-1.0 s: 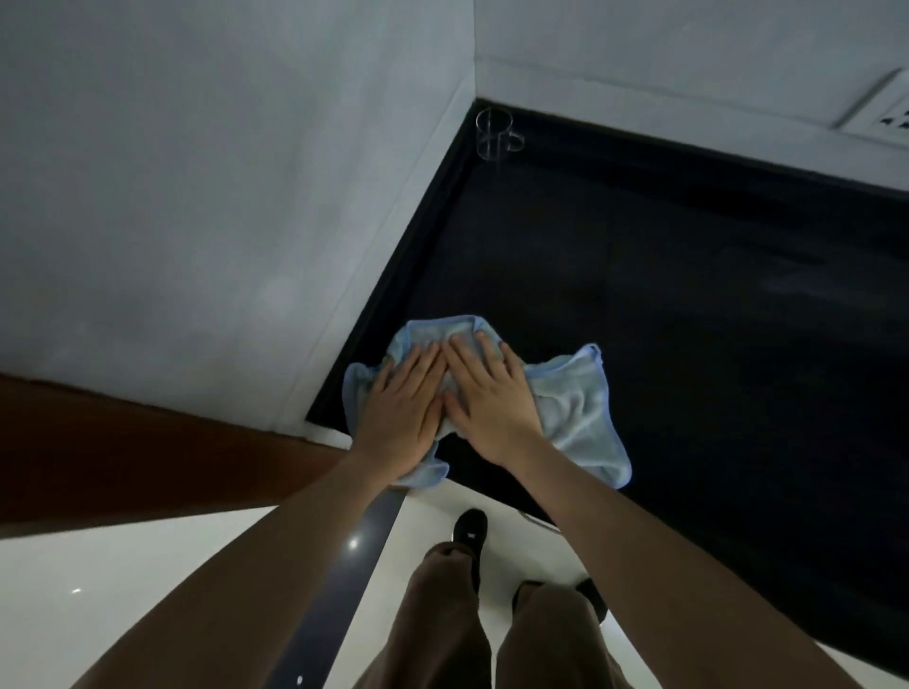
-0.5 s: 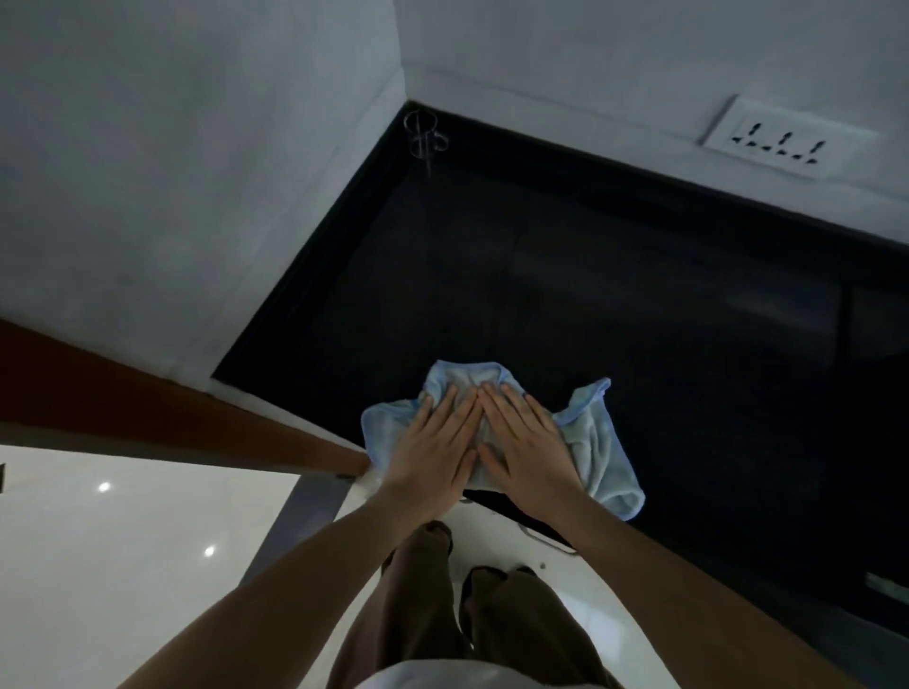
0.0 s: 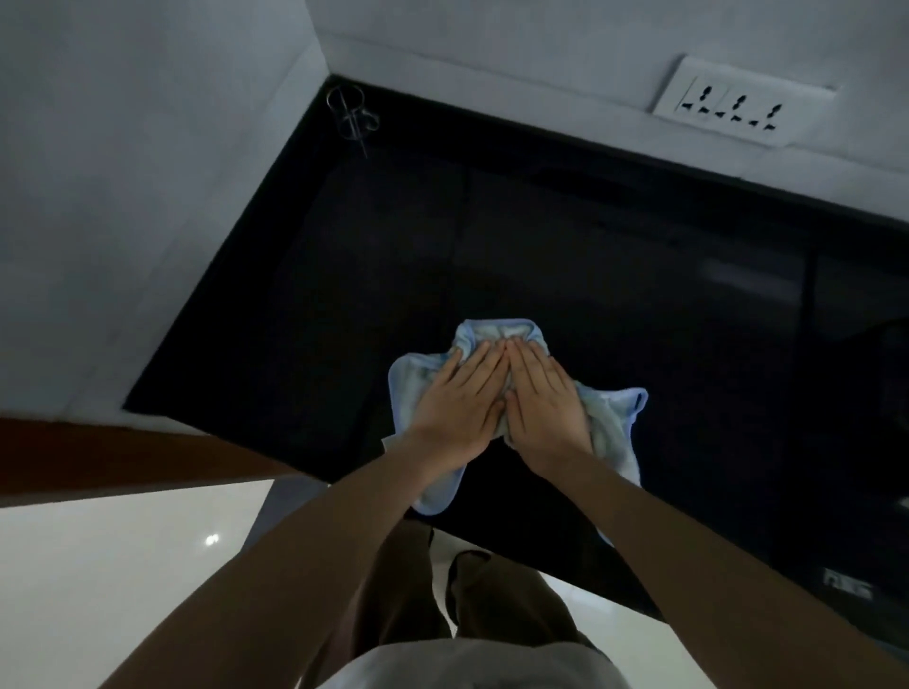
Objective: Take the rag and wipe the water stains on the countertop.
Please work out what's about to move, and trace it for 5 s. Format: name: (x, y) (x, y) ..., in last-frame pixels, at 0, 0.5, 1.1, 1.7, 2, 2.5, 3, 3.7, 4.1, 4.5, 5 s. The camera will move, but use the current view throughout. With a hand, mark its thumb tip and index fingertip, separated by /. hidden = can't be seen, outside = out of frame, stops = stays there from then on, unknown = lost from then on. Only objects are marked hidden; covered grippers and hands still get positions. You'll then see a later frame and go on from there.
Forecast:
light blue rag: (508, 405) (534, 291) (547, 233) (505, 437) (484, 514) (468, 501) (467, 525) (695, 576) outside outside hidden
left hand: (502, 396)/(506, 345) (529, 271)/(534, 240) (536, 226)/(547, 192) (482, 426)/(501, 386) (459, 525)/(484, 478) (461, 452)/(482, 408) (476, 455)/(474, 454) (795, 441)/(793, 457) outside outside unknown
right hand: (508, 393)/(517, 346) (535, 266)/(547, 228) (551, 217)/(560, 185) (502, 427)/(521, 386) (476, 525)/(503, 479) (511, 466)/(539, 436) (532, 474)/(524, 477) outside unknown

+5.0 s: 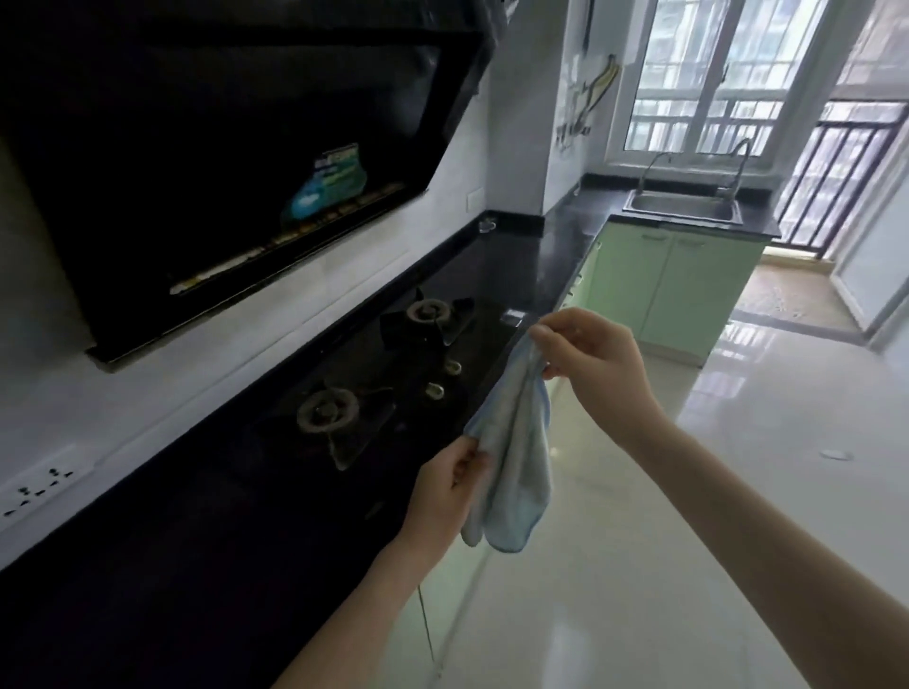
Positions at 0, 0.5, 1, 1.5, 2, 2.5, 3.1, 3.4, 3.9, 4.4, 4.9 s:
light blue rag: (513, 448) (628, 386) (632, 287) (668, 256) (678, 209) (651, 179) (637, 170) (624, 162) (589, 159) (576, 152) (570, 159)
left hand: (492, 455)/(492, 479) (598, 391)/(598, 407) (616, 301)/(607, 314) (649, 267)/(655, 269) (668, 217)/(664, 228) (641, 188)/(640, 196) (626, 177)/(626, 187) (613, 176)/(615, 181) (580, 172)/(581, 177) (564, 142)/(559, 142) (557, 146)/(559, 151)
right hand: (536, 334)/(531, 339) (644, 291)/(641, 292) (662, 224)/(660, 223) (685, 199)/(683, 198) (686, 167)/(685, 168) (662, 144)/(660, 146) (637, 140)/(636, 141) (621, 134)/(620, 134) (584, 133)/(584, 134) (565, 126)/(562, 140) (555, 142)/(556, 144)

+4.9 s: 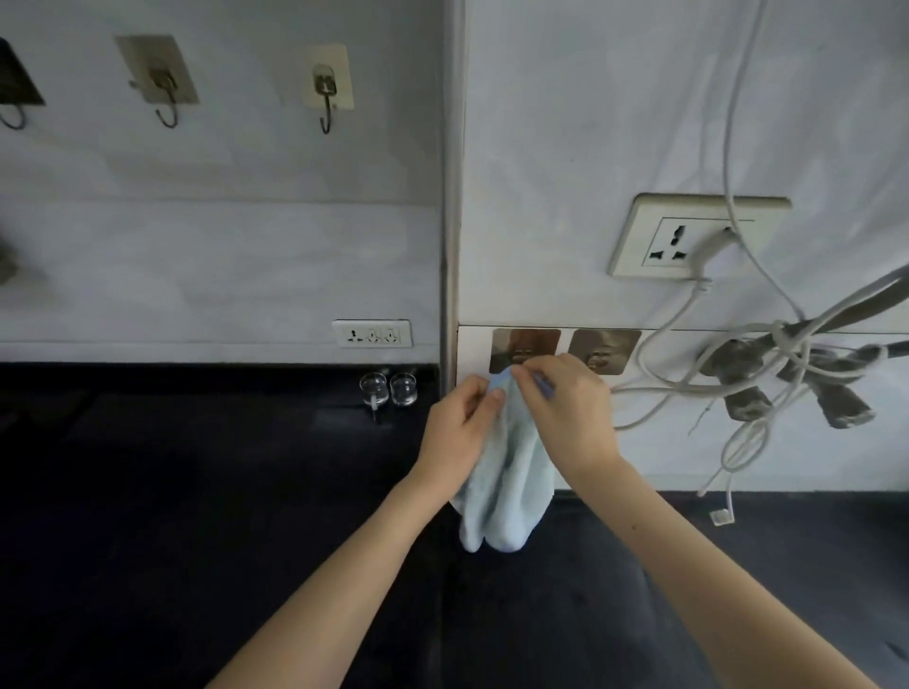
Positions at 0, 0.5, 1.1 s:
light blue rag: (507, 466) (514, 473) (517, 489)
left hand: (498, 390)/(500, 409) (491, 395)/(494, 417) (493, 416)/(501, 429)
right hand: (523, 371)/(525, 380) (530, 378)/(544, 387) (543, 401)/(526, 410)

